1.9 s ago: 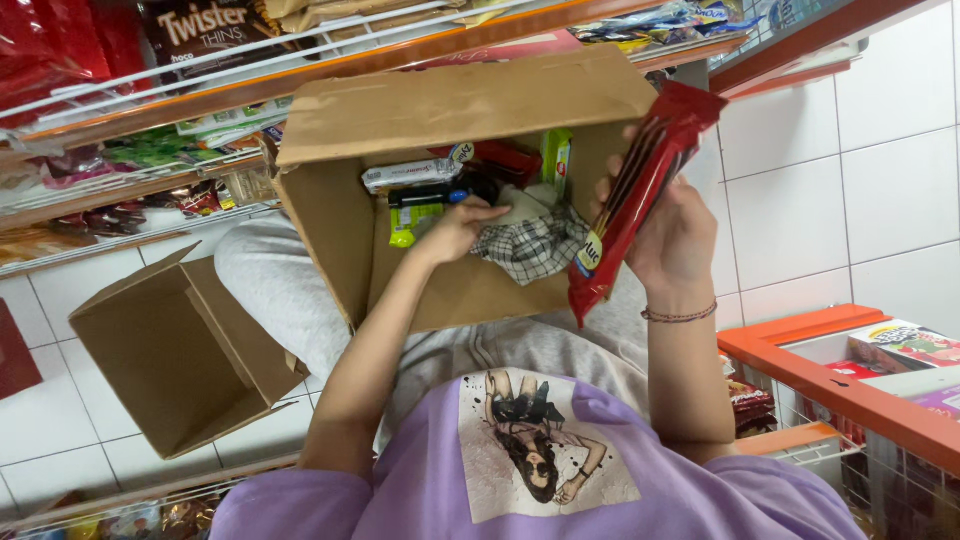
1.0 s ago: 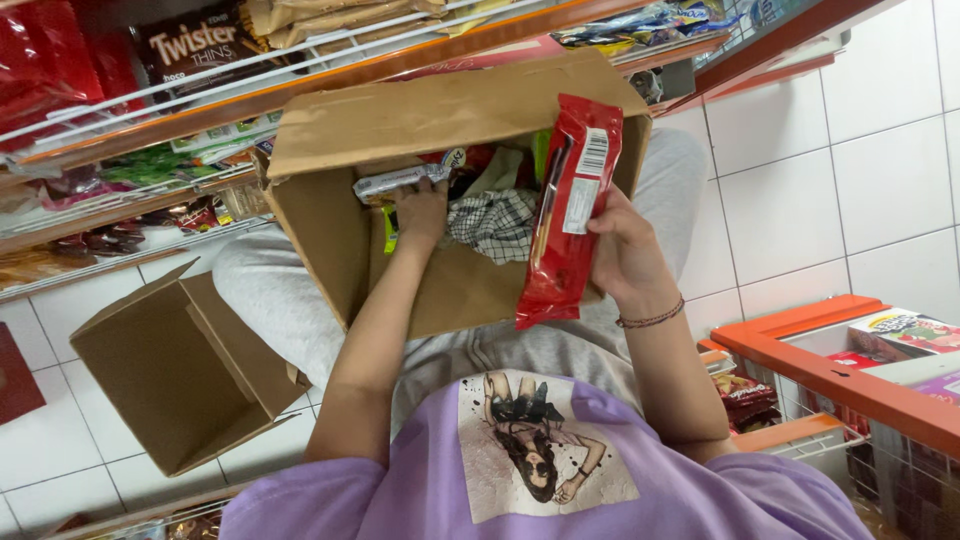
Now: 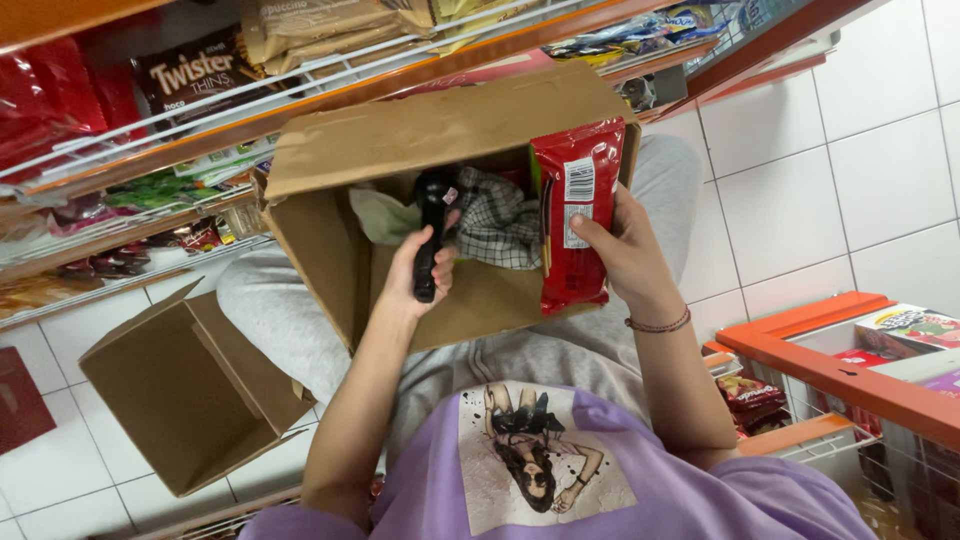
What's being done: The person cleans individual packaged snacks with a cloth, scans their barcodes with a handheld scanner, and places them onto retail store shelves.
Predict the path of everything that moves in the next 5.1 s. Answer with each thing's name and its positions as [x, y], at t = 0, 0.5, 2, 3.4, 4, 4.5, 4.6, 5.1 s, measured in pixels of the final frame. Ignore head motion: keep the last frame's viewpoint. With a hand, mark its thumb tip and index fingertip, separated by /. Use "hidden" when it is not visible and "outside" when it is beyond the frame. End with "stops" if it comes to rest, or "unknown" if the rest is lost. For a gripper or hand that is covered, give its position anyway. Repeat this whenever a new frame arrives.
red Zyluc snack packet: [576, 216] [604, 209] [539, 208] [379, 238] [183, 282] outside outside outside
black handheld barcode scanner: [432, 222] [482, 230] hidden [455, 275] stops
small green Nabati wafer packet: [454, 269] [478, 255] stops
left hand: [424, 230]/[451, 219] [500, 299]/[486, 261] [519, 256]/[495, 186] [104, 193]/[139, 178] [53, 350]/outside outside outside outside
right hand: [572, 219]/[573, 180] [594, 225]/[596, 181] [519, 240]/[547, 171] [412, 291]/[404, 211] [277, 314]/[228, 235] outside outside outside

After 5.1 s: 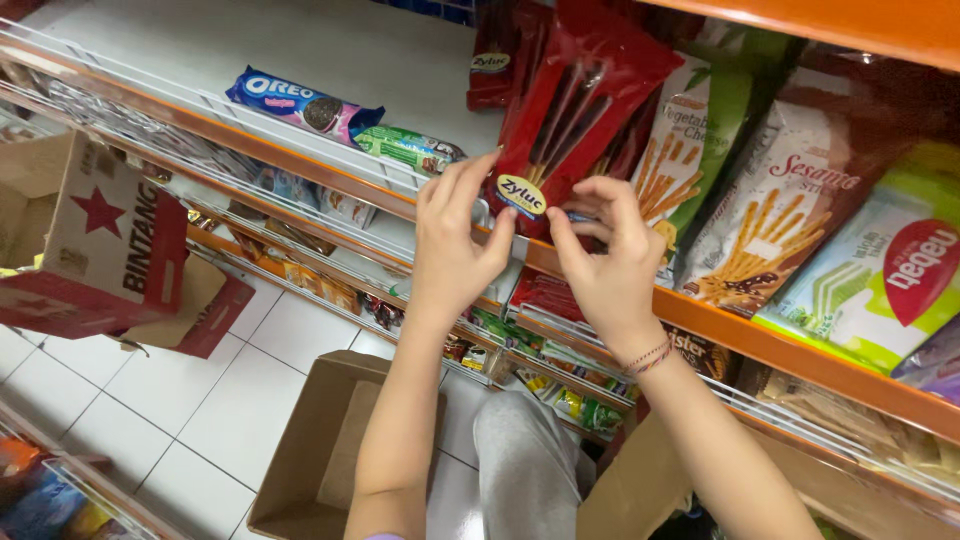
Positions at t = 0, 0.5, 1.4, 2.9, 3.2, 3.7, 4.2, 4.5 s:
red Zyluc snack packet: [570, 117] [535, 121] [556, 119] hidden hidden hidden hidden hidden
left hand: [508, 212]/[496, 153] [515, 204]/[483, 150] [527, 234]/[507, 176] outside/[739, 525] outside/[729, 518] outside/[735, 504] outside outside/[773, 539]
right hand: [552, 211]/[578, 184] [542, 218]/[553, 178] [558, 249]/[561, 223] outside outside outside outside outside

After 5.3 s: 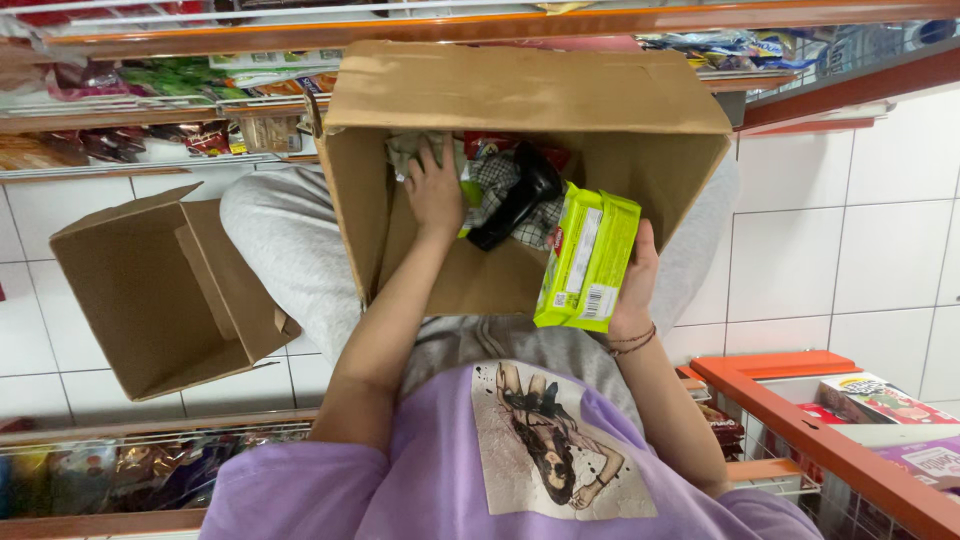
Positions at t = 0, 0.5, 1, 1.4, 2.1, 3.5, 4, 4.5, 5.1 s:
olive green cloth: [420, 153] [498, 172] [566, 197] [593, 226] [593, 266] [672, 252] [526, 174] [479, 185] [479, 185]
checkered cloth: [510, 202] [510, 202] [510, 202] [510, 202] [510, 202] [510, 202] [510, 202] [634, 212] [664, 179]
large green Nabati wafer packet: [588, 258] [568, 247] [610, 232] [619, 181] [691, 174] [646, 175] [754, 208] [808, 250] [769, 235]
left hand: [448, 191]/[443, 135] [499, 204]/[476, 181] [597, 253]/[585, 172] [605, 279]/[619, 210] [557, 293]/[593, 258] [613, 317]/[641, 251] [490, 184]/[480, 155] [548, 242]/[560, 203] [542, 172]/[543, 161]
right hand: [648, 213]/[574, 200] [635, 207]/[579, 177] [641, 220]/[577, 177] [672, 205]/[586, 148] [805, 176]/[728, 86] [717, 198]/[608, 141] [827, 205]/[745, 135] [799, 245]/[766, 207] [838, 238]/[770, 173]

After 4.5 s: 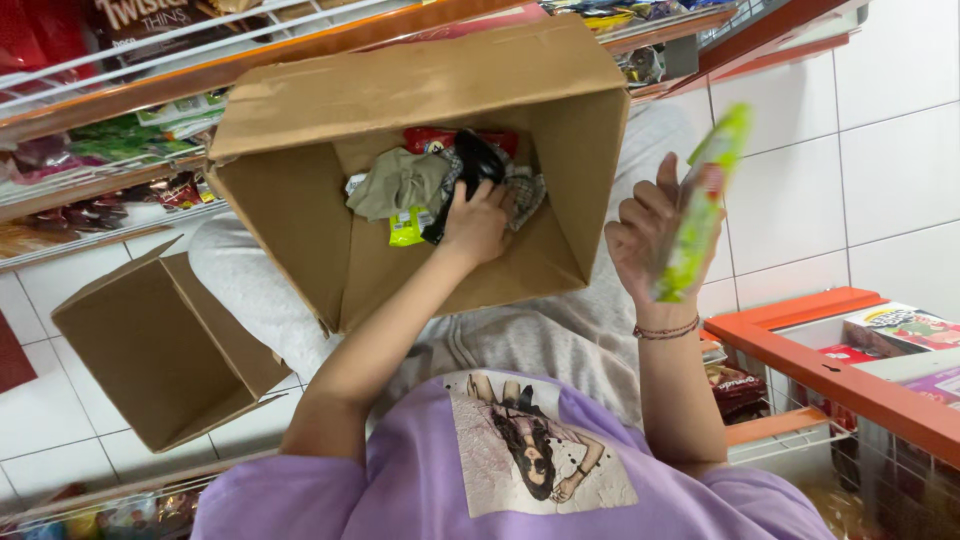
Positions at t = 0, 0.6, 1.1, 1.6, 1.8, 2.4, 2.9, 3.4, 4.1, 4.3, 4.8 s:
black handheld barcode scanner: [470, 168] [470, 168] [470, 168] [470, 168] [470, 168] [470, 168] [470, 168] [470, 168] [470, 168] [435, 147] [445, 155]
checkered cloth: [522, 195] [501, 161] [548, 245] [504, 184] [507, 180] [440, 226] [480, 154] [502, 185] [508, 209] [489, 197] [489, 197]
large green Nabati wafer packet: [701, 202] [666, 194] [553, 151] [581, 156] [544, 294] [493, 198] [534, 185] [464, 108] [622, 170] [601, 209] [542, 208]
left hand: [504, 234]/[510, 193] [472, 167]/[474, 156] [583, 314]/[594, 238] [503, 249]/[492, 162] [509, 263]/[516, 172] [430, 271]/[441, 176] [491, 243]/[467, 148] [519, 264]/[534, 180] [468, 181]/[453, 138] [427, 178]/[392, 134] [443, 190]/[421, 170]
right hand: [714, 196]/[669, 164] [751, 182]/[673, 128] [607, 229]/[557, 185] [591, 193]/[538, 149] [565, 194]/[529, 146] [510, 198]/[506, 139] [568, 200]/[497, 149] [574, 182]/[524, 152] [695, 188]/[591, 122] [631, 209]/[556, 175] [563, 239]/[594, 189]

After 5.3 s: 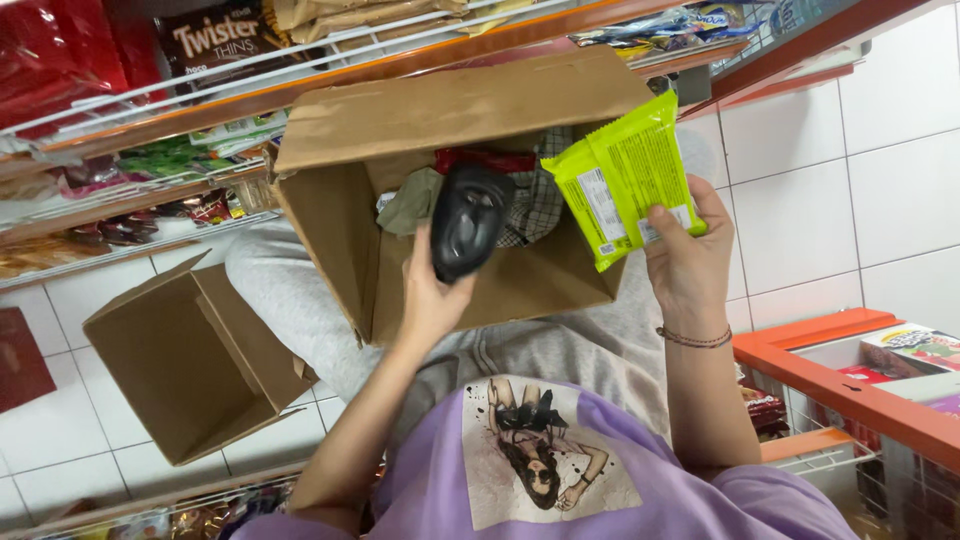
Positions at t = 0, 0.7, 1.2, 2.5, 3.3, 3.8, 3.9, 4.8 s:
black handheld barcode scanner: [468, 222] [611, 305] [449, 204] [432, 217] stops
large green Nabati wafer packet: [624, 180] [618, 171] [620, 179] [176, 113] outside outside outside outside
left hand: [477, 257]/[451, 219] [560, 338]/[562, 289] [451, 255]/[420, 201] [218, 174]/[111, 55] outside outside outside [238, 167]/[185, 136]
right hand: [654, 209]/[676, 176] [675, 208]/[665, 171] [671, 216]/[671, 179] [337, 92]/outside outside outside outside [336, 127]/[297, 74]

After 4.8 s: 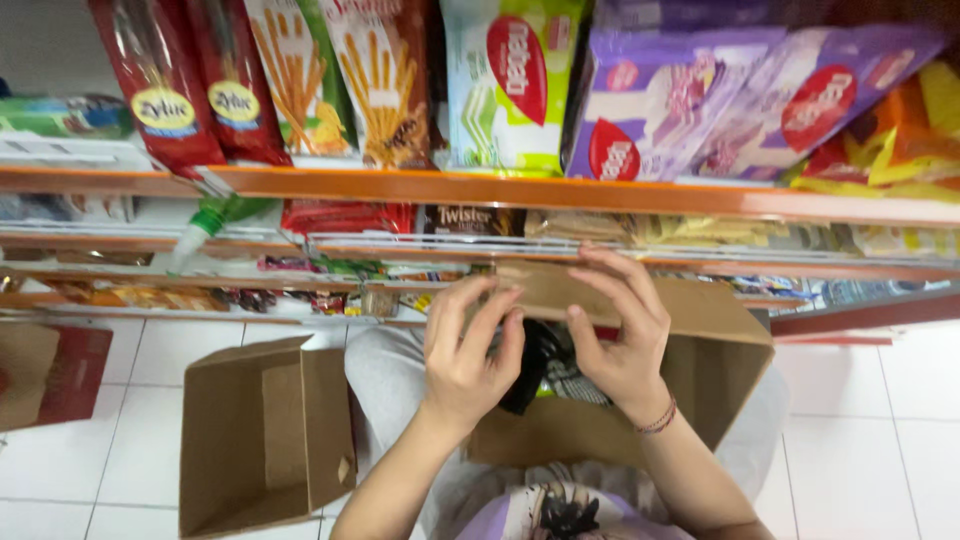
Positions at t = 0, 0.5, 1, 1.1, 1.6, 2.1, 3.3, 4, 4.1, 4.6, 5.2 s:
small green Nabati wafer packet: hidden hidden [540, 408] [540, 408] [552, 403] [544, 418] [597, 357] [530, 158] [528, 151] [516, 117] [517, 113]
left hand: [514, 307]/[511, 287] [543, 415]/[547, 400] [530, 399]/[531, 397] [525, 400]/[526, 398] [542, 405]/[553, 387] [551, 412]/[559, 395] [576, 397]/[568, 350] [463, 197]/[425, 160] [460, 178]/[425, 139] [483, 151]/[436, 101] [485, 160]/[438, 106]
right hand: [574, 302]/[574, 272] [631, 374]/[630, 356] [606, 392]/[603, 377] [601, 394]/[595, 379] [593, 402]/[590, 379] [579, 428]/[582, 388] [598, 378]/[608, 345] [556, 182]/[588, 142] [566, 167]/[590, 132] [555, 150]/[575, 120] [548, 152]/[568, 122]

